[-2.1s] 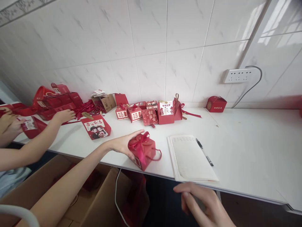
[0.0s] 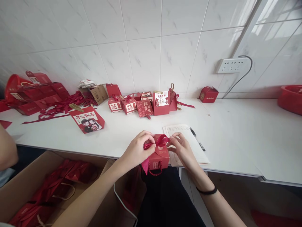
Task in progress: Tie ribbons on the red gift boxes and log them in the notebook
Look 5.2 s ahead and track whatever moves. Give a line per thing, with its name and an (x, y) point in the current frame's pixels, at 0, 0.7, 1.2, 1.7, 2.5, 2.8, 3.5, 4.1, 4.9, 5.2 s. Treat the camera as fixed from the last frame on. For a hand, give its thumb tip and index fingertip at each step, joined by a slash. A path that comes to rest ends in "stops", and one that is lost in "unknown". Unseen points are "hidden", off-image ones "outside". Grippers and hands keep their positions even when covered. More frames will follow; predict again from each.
left hand: (154, 144)/(154, 145) (144, 147)/(143, 149) (145, 144)/(144, 146) (140, 143)/(138, 147) (144, 142)/(144, 142) (144, 142)/(144, 138) (145, 143)/(147, 140) (145, 144)/(145, 144) (148, 145)/(148, 146) (145, 147)/(146, 148)
right hand: (171, 136)/(171, 138) (166, 139)/(170, 144) (169, 141)/(171, 146) (168, 142)/(172, 148) (169, 143)/(171, 147) (170, 145)/(171, 149) (154, 147)/(151, 142) (153, 144)/(151, 145) (155, 146)/(153, 145) (156, 145)/(154, 145)

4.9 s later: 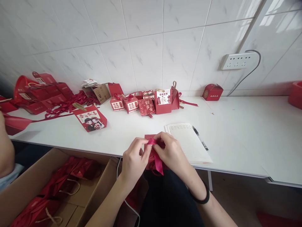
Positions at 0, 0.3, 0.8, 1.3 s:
left hand: (149, 144)/(149, 145) (146, 146)/(147, 147) (153, 152)/(147, 156) (148, 141)/(141, 152)
right hand: (157, 144)/(154, 144) (157, 144)/(155, 144) (159, 146)/(154, 146) (176, 136)/(180, 146)

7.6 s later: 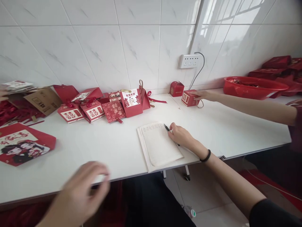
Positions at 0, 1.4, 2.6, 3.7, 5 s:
black and clear pen: (171, 133) (178, 115) (160, 120) (158, 121) (168, 119)
right hand: (171, 132)/(170, 129) (163, 115)/(166, 118) (144, 130)/(151, 131) (147, 127)/(152, 129) (163, 113)/(161, 112)

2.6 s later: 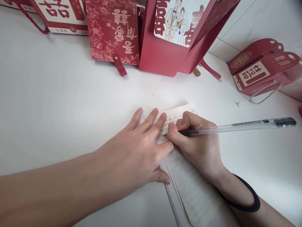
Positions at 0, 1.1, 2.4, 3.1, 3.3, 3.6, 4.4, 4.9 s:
black and clear pen: (234, 128) (235, 133) (257, 134) (254, 146) stops
red gift box with white wedding picture and gold handle: (172, 32) (172, 32) (172, 32) (172, 32) (172, 32) (175, 24) hidden hidden
left hand: (172, 179)/(168, 148) (167, 180)/(171, 143) (160, 171)/(167, 145) (139, 52)/(130, 24) (156, 52)/outside (149, 49)/(152, 38) unknown
right hand: (167, 124)/(185, 137) (177, 121)/(192, 135) (231, 104)/(222, 99) (220, 103)/(212, 101) (220, 103)/(211, 101) (219, 104)/(210, 102) (235, 101)/(221, 97) unknown

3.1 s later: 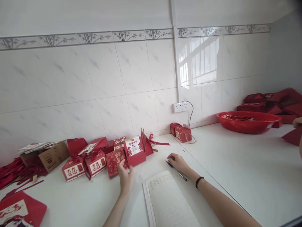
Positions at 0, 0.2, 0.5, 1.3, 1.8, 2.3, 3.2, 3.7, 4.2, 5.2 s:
red gift box with white wedding picture and gold handle: (134, 151) (134, 151) (136, 151) (138, 161) (141, 177) (135, 170) (136, 183) (139, 183) stops
left hand: (129, 164)/(125, 158) (134, 161)/(129, 152) (132, 161)/(132, 157) (126, 151)/(125, 150) (134, 160)/(130, 164) (137, 164)/(136, 161) (136, 158)/(133, 160) (135, 162)/(139, 155) (135, 166)/(139, 151) (136, 165)/(141, 151)
right hand: (170, 158)/(167, 159) (170, 159)/(168, 160) (170, 159)/(168, 160) (170, 156)/(167, 157) (140, 159)/(139, 158) (137, 175)/(139, 158) (141, 168)/(138, 163) (141, 165)/(142, 165) (142, 164)/(144, 166) (143, 164)/(144, 166)

